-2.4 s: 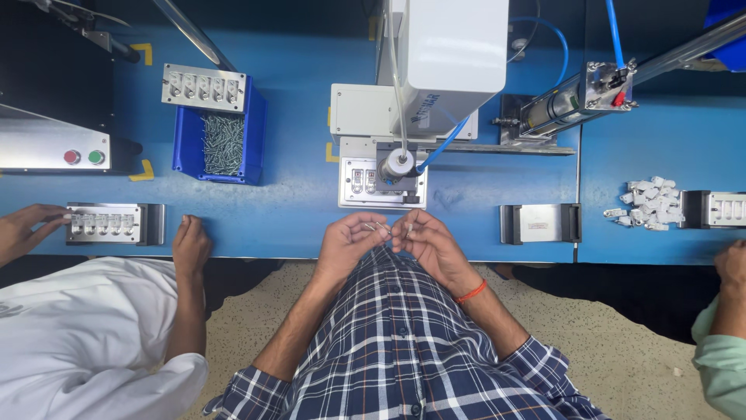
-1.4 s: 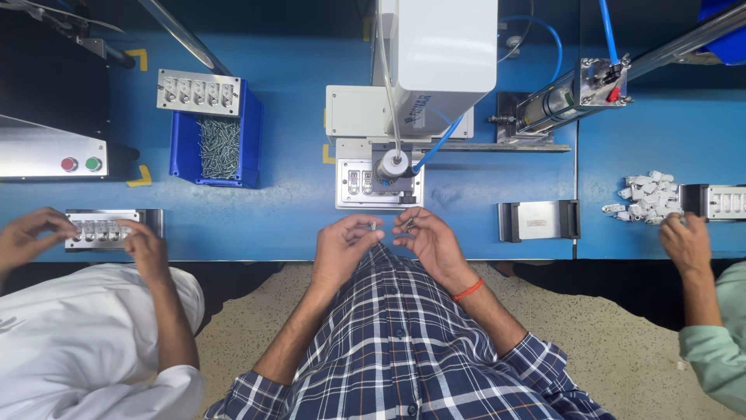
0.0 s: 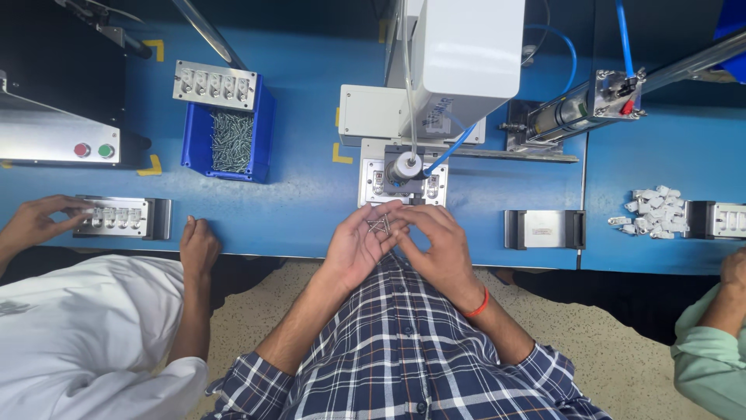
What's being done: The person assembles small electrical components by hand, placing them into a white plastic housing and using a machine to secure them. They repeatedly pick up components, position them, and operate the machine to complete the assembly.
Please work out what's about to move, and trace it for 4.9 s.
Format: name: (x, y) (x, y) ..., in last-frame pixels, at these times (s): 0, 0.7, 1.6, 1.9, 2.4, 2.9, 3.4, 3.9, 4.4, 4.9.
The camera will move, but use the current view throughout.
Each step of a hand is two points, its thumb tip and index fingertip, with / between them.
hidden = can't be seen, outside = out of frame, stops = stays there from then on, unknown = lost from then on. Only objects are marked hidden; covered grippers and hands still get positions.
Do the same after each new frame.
handful of small screws: (379, 225) (392, 233) (382, 236) (395, 217) (411, 201) (410, 200) (362, 240) (359, 248) (354, 246) (360, 231)
left hand: (368, 204)/(398, 205) (388, 219)/(409, 217) (384, 221)/(398, 218) (394, 197)/(406, 197) (399, 189)/(415, 189) (405, 182)/(421, 182) (358, 225)/(373, 217) (359, 228)/(370, 231) (358, 225)/(372, 228) (360, 215)/(375, 224)
right hand: (400, 234)/(396, 211) (398, 241)/(399, 228) (457, 186)/(462, 182) (461, 162)/(472, 153) (421, 211)/(420, 195) (414, 211)/(411, 197) (420, 190)/(422, 182) (391, 179)/(392, 172) (380, 193)/(383, 180) (369, 221)/(365, 210)

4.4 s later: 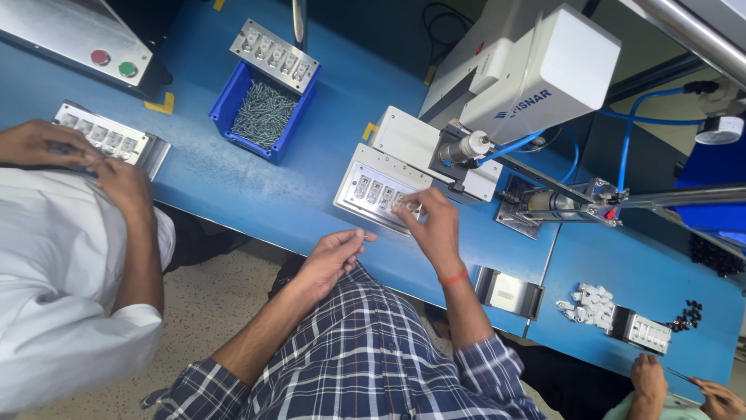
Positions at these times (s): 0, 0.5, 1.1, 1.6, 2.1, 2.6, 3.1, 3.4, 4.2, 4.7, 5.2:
handful of small screws: (350, 253) (366, 240) (353, 236) (374, 248) (423, 289) (433, 328) (431, 385) (440, 387) (416, 334) (390, 289) (336, 262)
left hand: (361, 235)/(371, 242) (369, 226)/(377, 239) (359, 235)/(368, 221) (377, 249)/(383, 211) (425, 291)/(424, 259) (437, 332)/(441, 303) (437, 385)/(442, 359) (443, 388)/(449, 364) (423, 330)/(416, 317) (394, 286)/(395, 276) (345, 261)/(347, 251)
right hand: (395, 213)/(402, 202) (383, 234)/(382, 223) (391, 196)/(393, 189) (382, 250)/(378, 239) (430, 293)/(425, 285) (442, 333)/(438, 326) (441, 390)/(438, 381) (451, 393)/(447, 384) (476, 302)/(473, 295) (438, 270)/(436, 262) (407, 233)/(411, 226)

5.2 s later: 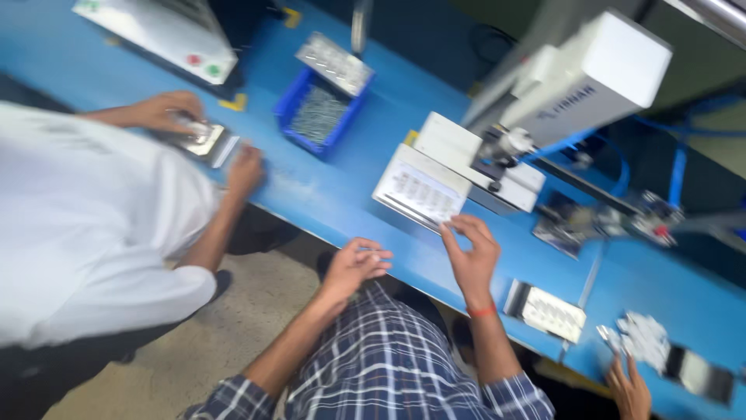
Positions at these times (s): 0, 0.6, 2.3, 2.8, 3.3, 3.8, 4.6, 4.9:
handful of small screws: (368, 255) (373, 258) hidden hidden (388, 194) (367, 207) hidden hidden
left hand: (377, 255)/(381, 247) (381, 254)/(388, 249) (375, 188)/(380, 187) (365, 187)/(372, 190) (385, 189)/(392, 190) (371, 208)/(377, 210) (348, 202)/(358, 202) (348, 203)/(356, 204)
right hand: (443, 229)/(448, 223) (423, 188)/(425, 184) unknown

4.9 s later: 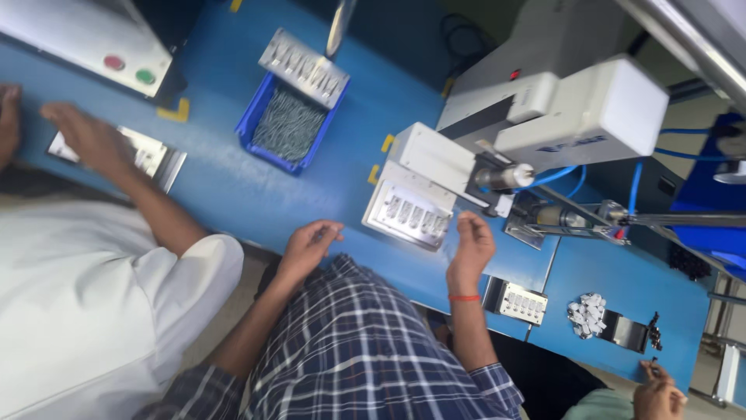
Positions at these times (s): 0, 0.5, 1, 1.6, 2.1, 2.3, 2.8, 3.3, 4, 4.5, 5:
metal five-slot fixture plate: (414, 216) (414, 216) (414, 216) (414, 216) (414, 216) (414, 216) (398, 208) (403, 212) (336, 156) (283, 109) (307, 107)
metal five-slot fixture plate: (122, 152) (122, 152) (122, 152) (122, 152) (122, 152) (122, 152) (122, 152) (122, 152) (122, 152) (122, 152) (319, 214)
left hand: (335, 229)/(342, 228) (307, 214)/(312, 233) (306, 214)/(312, 233) (311, 226)/(314, 239) (337, 215)/(333, 214) (328, 224)/(325, 224) (233, 266)/(239, 267) (231, 282)/(235, 283) (224, 277)/(230, 277) (205, 295)/(210, 296) (222, 272)/(226, 272)
right hand: (463, 217)/(463, 215) (477, 197)/(478, 193) (476, 192)/(478, 190) (463, 189)/(463, 188) (449, 202)/(450, 202) (417, 209)/(423, 208) (400, 202)/(403, 202) (397, 204)/(409, 194) (339, 182)/(348, 137) (276, 134)/(291, 90) (311, 236)/(311, 206)

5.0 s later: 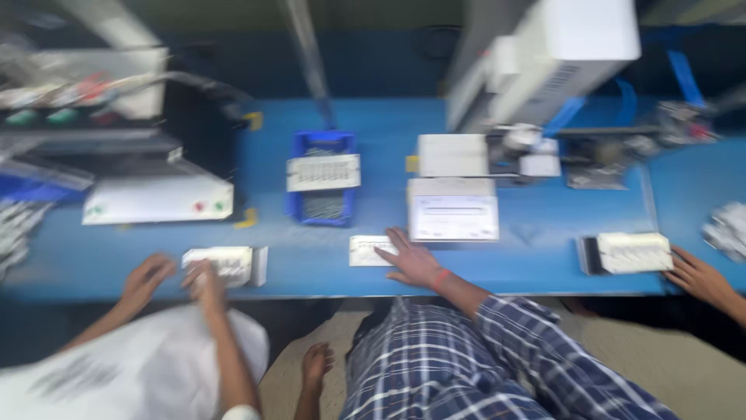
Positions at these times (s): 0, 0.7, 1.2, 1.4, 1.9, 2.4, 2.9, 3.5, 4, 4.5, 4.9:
metal five-slot fixture plate: (380, 251) (586, 215) (640, 206) stops
metal five-slot fixture plate: (634, 252) (634, 252) (636, 255) (632, 239) (462, 212) (471, 209) stops
left hand: (327, 332)/(331, 331) (387, 318)/(386, 318) (419, 313)/(415, 313) (430, 282)/(413, 271) (446, 255)/(428, 224) (449, 261)/(433, 230) (432, 291)/(389, 276) (420, 231)/(410, 211) (366, 222)/(360, 210) (350, 191)/(335, 175) (332, 187)/(324, 179)
right hand: (383, 273)/(372, 247) (593, 221)/(584, 214) (640, 272)/(622, 235) (634, 263)/(625, 222) (466, 235)/(456, 193) (525, 194)/(532, 171) (536, 80)/(537, 61) (432, 169)/(435, 133) (494, 262)/(502, 220) stops

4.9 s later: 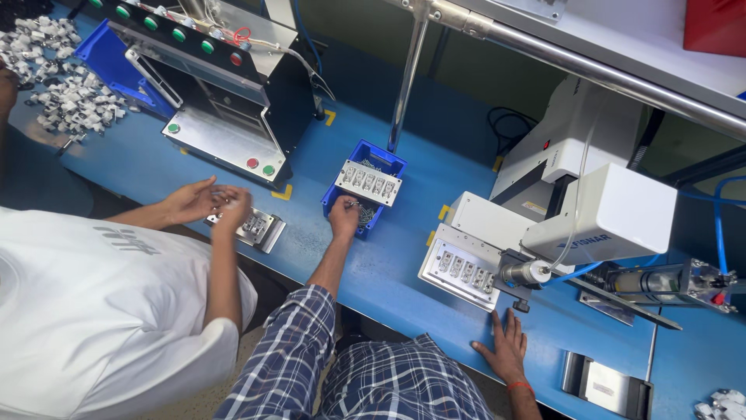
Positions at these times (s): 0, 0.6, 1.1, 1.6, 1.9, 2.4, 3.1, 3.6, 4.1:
handful of small screws: (349, 205) (348, 216) (348, 209) (343, 209) (343, 214) (413, 300) (484, 355) (463, 339) (450, 327)
left hand: (359, 200)/(356, 191) (346, 194)/(355, 195) (367, 207)/(358, 197) (360, 195)/(355, 193) (352, 192)/(351, 189) (413, 284)/(416, 280) (489, 338)/(496, 332) (467, 339)/(476, 324) (456, 330)/(465, 315)
right hand: (465, 340)/(492, 301) (465, 342)/(491, 303) (465, 341)/(491, 303) (466, 342)/(493, 307) (466, 342)/(492, 309) (493, 353)/(495, 336) (537, 336)/(539, 328) (524, 301)/(526, 298) (521, 300)/(527, 301)

